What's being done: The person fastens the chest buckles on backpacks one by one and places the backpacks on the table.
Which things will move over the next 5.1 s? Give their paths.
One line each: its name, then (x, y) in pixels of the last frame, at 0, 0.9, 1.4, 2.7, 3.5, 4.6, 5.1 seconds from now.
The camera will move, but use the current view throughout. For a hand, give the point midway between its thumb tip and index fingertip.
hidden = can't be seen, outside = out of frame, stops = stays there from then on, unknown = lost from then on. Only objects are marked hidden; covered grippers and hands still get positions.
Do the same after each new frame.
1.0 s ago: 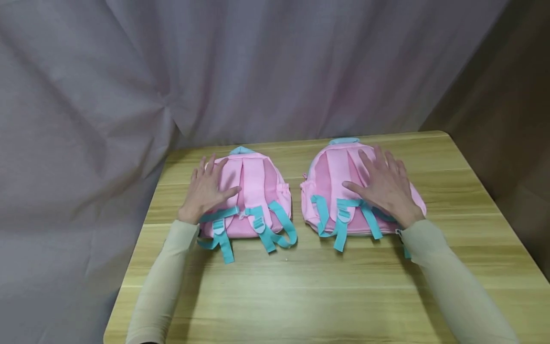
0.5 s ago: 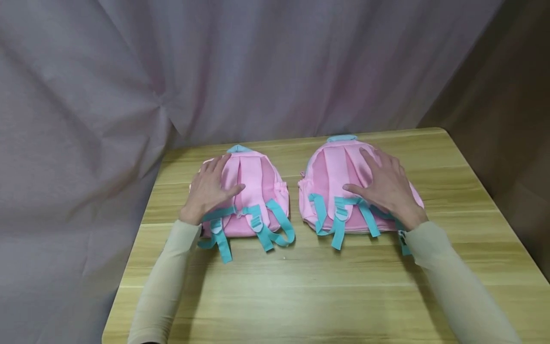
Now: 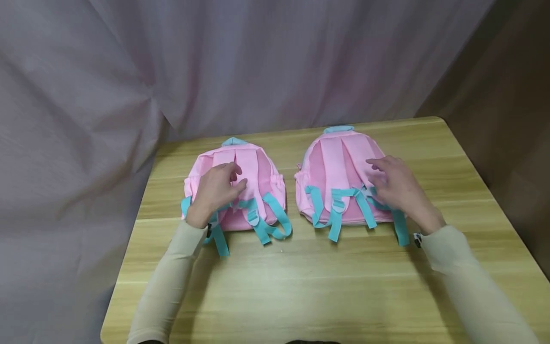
teal chest strap with pink buckle: (359, 192) (365, 193) stops
left hand: (252, 178) (334, 207) (367, 198) (371, 198) (369, 194) (366, 199) (364, 198)
right hand: (375, 171) (378, 192) stops

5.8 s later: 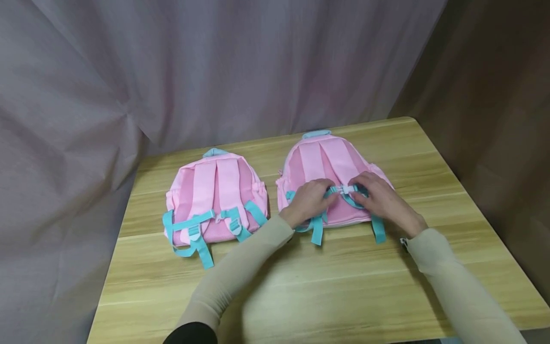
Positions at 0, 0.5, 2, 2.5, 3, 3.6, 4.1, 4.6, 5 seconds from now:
teal chest strap with pink buckle: (344, 190) (343, 188) (341, 189) (341, 190) (341, 190) (341, 191) (333, 194) stops
left hand: (345, 192) (344, 189) (344, 191) (345, 191) (346, 192) (346, 192) (336, 188) (310, 189) (278, 190)
right hand: (359, 190) (358, 188) (353, 189) (352, 189) (352, 191) (352, 188) (344, 182) (315, 184) (290, 189)

